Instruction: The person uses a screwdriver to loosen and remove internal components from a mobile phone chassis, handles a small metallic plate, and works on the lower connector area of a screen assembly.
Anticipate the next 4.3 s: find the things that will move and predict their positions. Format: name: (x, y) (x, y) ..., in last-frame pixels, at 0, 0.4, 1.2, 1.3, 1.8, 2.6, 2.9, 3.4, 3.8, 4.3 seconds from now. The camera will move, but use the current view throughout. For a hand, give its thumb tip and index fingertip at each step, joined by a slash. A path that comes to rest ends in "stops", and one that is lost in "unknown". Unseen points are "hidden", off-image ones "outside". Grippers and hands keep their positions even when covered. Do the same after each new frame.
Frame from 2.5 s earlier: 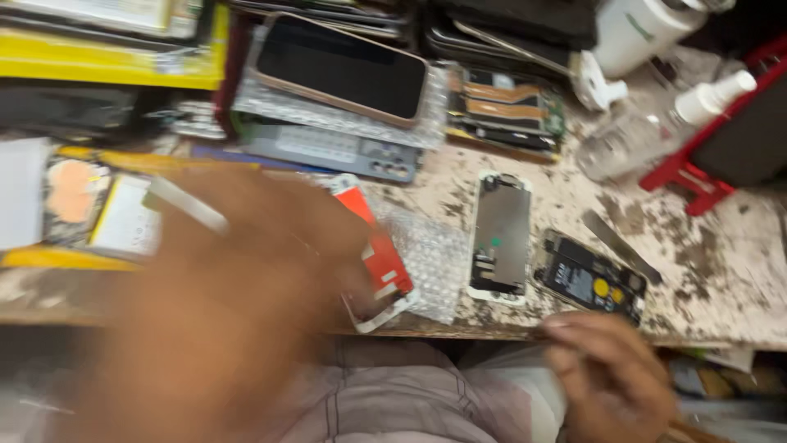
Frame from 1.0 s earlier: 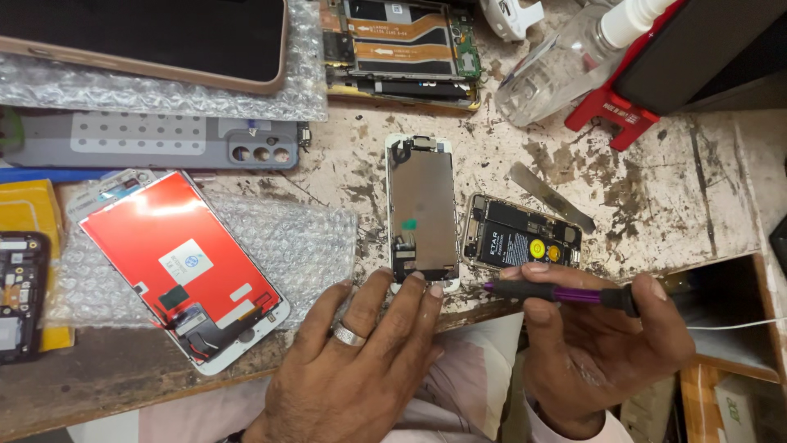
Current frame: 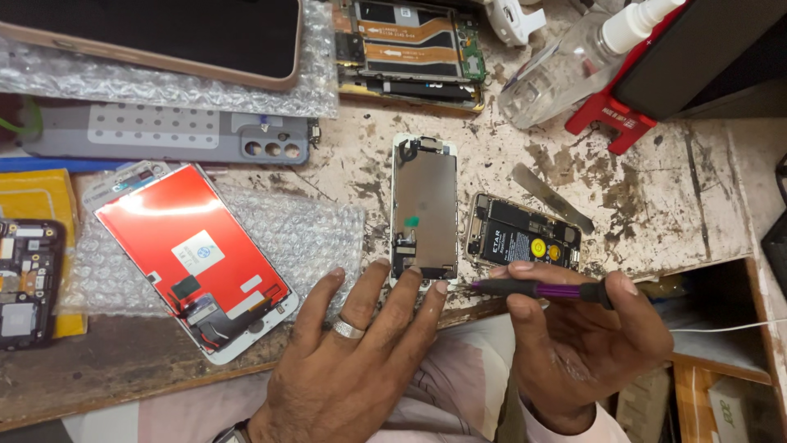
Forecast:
purple and black precision screwdriver: (556, 290) (540, 288) (531, 282) (531, 279) (539, 290) (529, 281) (521, 284) (520, 293) (525, 283) (539, 284)
left hand: (422, 342)/(432, 288) (418, 345)/(427, 285) (412, 344)/(420, 286) (412, 343)/(420, 285) (424, 347)/(423, 283) (425, 352)/(423, 284) (426, 357)/(421, 283) (428, 358)/(418, 281) (426, 352)/(414, 277) (431, 356)/(413, 280)
right hand: (524, 290)/(611, 271) (501, 293)/(586, 268) (520, 286)/(571, 259) (519, 284)/(577, 256) (510, 313)/(521, 274) (500, 315)/(508, 279) (503, 321)/(497, 280) (497, 317)/(492, 278) (510, 299)/(513, 272) (502, 312)/(510, 266)

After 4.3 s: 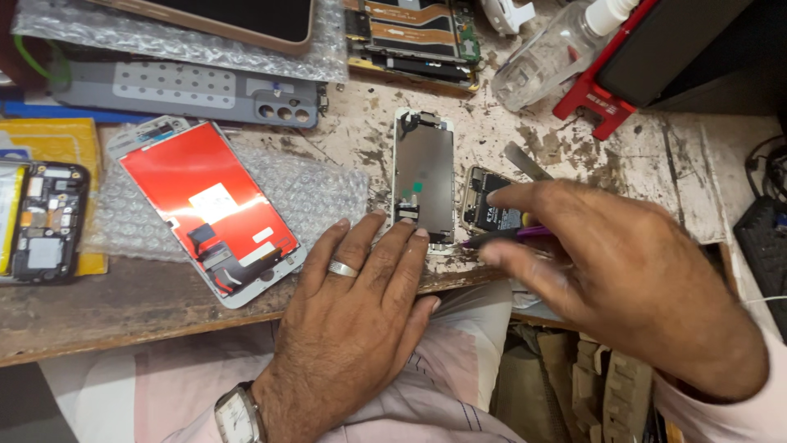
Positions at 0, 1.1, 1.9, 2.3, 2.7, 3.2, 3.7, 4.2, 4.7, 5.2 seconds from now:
purple and black precision screwdriver: (531, 234) (565, 202) (608, 202) (572, 237) (529, 249) (516, 248) (505, 241) (498, 239) (507, 237) (506, 242)
left hand: (433, 305)/(417, 235) (449, 228)/(446, 211) (420, 238)/(439, 172) (419, 286)/(428, 238) (425, 292)/(420, 243) stops
right hand: (499, 262)/(505, 219) (551, 224)/(551, 210) (608, 223)/(610, 207) (562, 254)/(567, 242) (521, 275)/(515, 256) (512, 276)/(506, 256) (501, 278)/(482, 241) (487, 266)/(492, 235) (475, 263)/(480, 210) (497, 268)/(485, 243)

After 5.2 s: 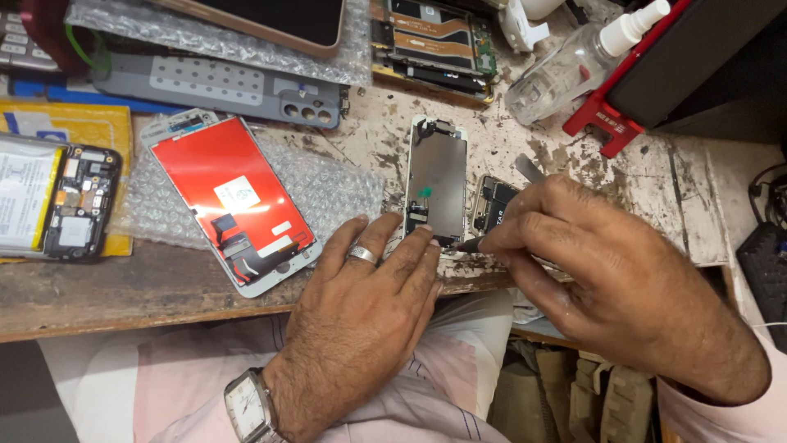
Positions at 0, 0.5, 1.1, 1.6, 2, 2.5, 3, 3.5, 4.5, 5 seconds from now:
purple and black precision screwdriver: (516, 246) (555, 214) (586, 217) (549, 252) (520, 253) (516, 253) (518, 252) (503, 250) (493, 249) (511, 241)
left hand: (433, 295)/(428, 247) (455, 238)/(451, 222) (450, 232)/(452, 212) (428, 296)/(426, 250) (423, 290)/(420, 241) (422, 290)/(417, 244) (420, 294)/(414, 245) (420, 293)/(415, 246) (418, 294)/(411, 247) (415, 292)/(409, 245)
right hand: (507, 272)/(496, 246) (536, 230)/(532, 212) (565, 230)/(565, 216) (537, 272)/(535, 248) (508, 282)/(504, 251) (509, 290)/(502, 260) (511, 289)/(507, 257) (496, 284)/(498, 253) (497, 290)/(472, 252) (490, 271)/(493, 224)

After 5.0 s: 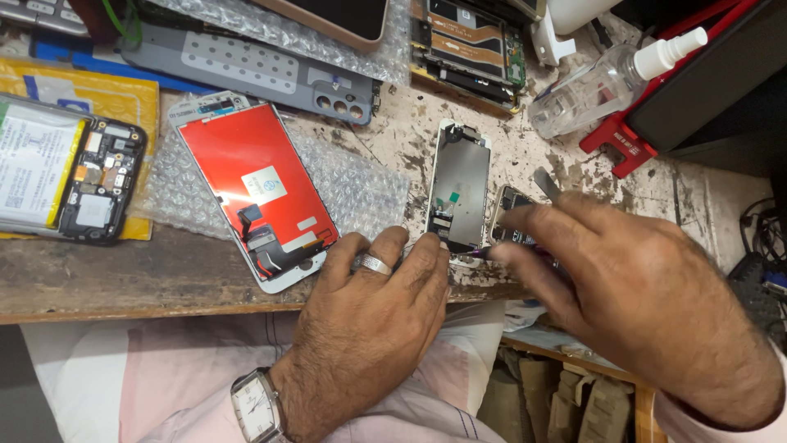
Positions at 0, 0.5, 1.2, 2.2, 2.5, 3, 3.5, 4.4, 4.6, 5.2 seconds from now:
purple and black precision screwdriver: (535, 253) (522, 257) (532, 256) (590, 234) (615, 234) (572, 267) (543, 264) (519, 254) (519, 248) (534, 235)
left hand: (438, 298)/(434, 250) (437, 297)/(431, 253) (440, 297)/(433, 248) (477, 240)/(476, 221) (473, 235)/(475, 216) (439, 292)/(447, 244) (432, 299)/(438, 251) (427, 298)/(434, 251) (423, 300)/(432, 251) (422, 303)/(432, 254)
right hand: (512, 282)/(517, 235) (510, 284)/(513, 245) (517, 272)/(513, 233) (564, 246)/(567, 232) (590, 240)/(592, 233) (549, 287)/(560, 272) (520, 281)/(525, 266) (499, 283)/(500, 248) (507, 276)/(511, 236) (500, 266)/(508, 219)

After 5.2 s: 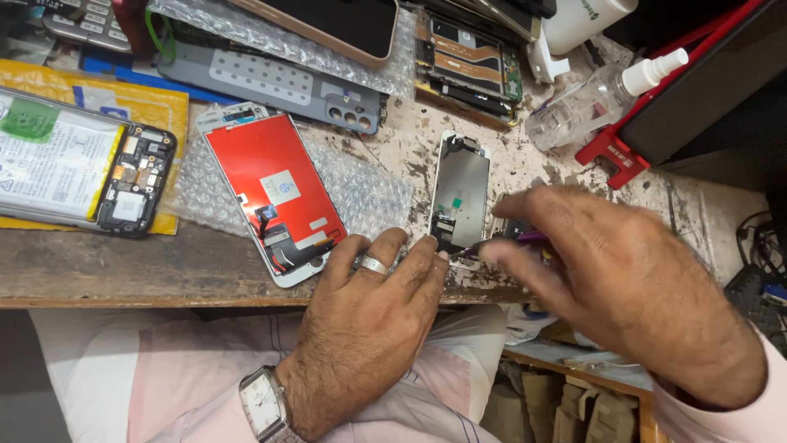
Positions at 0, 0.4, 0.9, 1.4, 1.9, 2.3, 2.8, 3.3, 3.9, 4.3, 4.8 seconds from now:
purple and black precision screwdriver: (529, 240) (517, 246) (532, 254) (537, 257) (585, 232) (592, 240) (686, 272) (519, 257) (508, 248) (503, 248) (506, 259)
left hand: (425, 303)/(434, 257) (427, 298)/(436, 254) (433, 301)/(436, 256) (437, 296)/(439, 263) (481, 252)/(481, 235) (479, 246)/(479, 232) (489, 250)/(500, 232) (454, 332)/(458, 294) (449, 327)/(453, 283) (446, 328)/(451, 283) (452, 290)/(481, 226)
right hand: (497, 268)/(504, 225) (501, 258)/(498, 230) (498, 272)/(507, 231) (514, 278)/(514, 255) (558, 248)/(566, 225) (567, 255)/(575, 236) (749, 246)/(711, 253) (493, 269)/(489, 244) (481, 261)/(483, 249) (476, 260)/(484, 252) (486, 270)/(488, 255)

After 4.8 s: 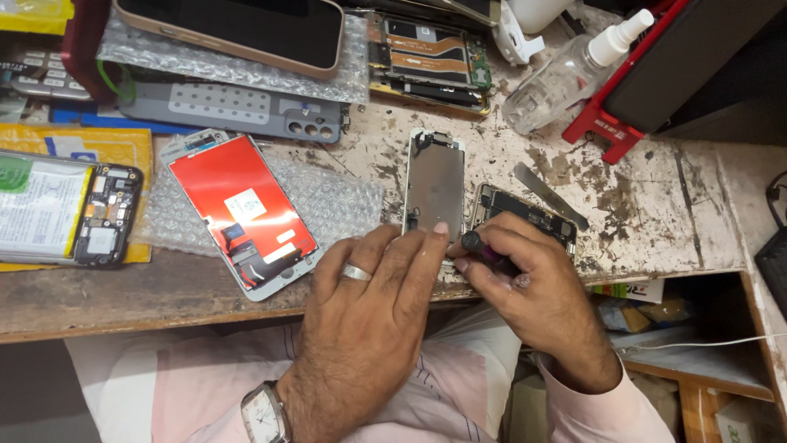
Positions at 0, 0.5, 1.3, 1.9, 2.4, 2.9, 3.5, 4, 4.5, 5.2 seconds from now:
purple and black precision screwdriver: (484, 252) (488, 260) (482, 259) (475, 252) (482, 252) (491, 256) (470, 267) (480, 277) (485, 272) (491, 263)
left hand: (418, 291)/(434, 225) (416, 300)/(429, 250) (411, 299)/(411, 256) (410, 317)/(412, 273) (419, 308)/(408, 284) (419, 308)/(408, 285) (413, 308)/(414, 273) (417, 313)/(420, 282) (418, 309)/(421, 265) (391, 381)/(405, 358)
right hand: (465, 266)/(466, 250) (467, 274)/(471, 254) (460, 271)/(461, 253) (464, 267)/(477, 240) (473, 269)/(486, 245) (479, 270)/(483, 253) (462, 277)/(470, 258) (470, 283)/(471, 263) (466, 279)/(466, 254) (467, 273)/(470, 260)

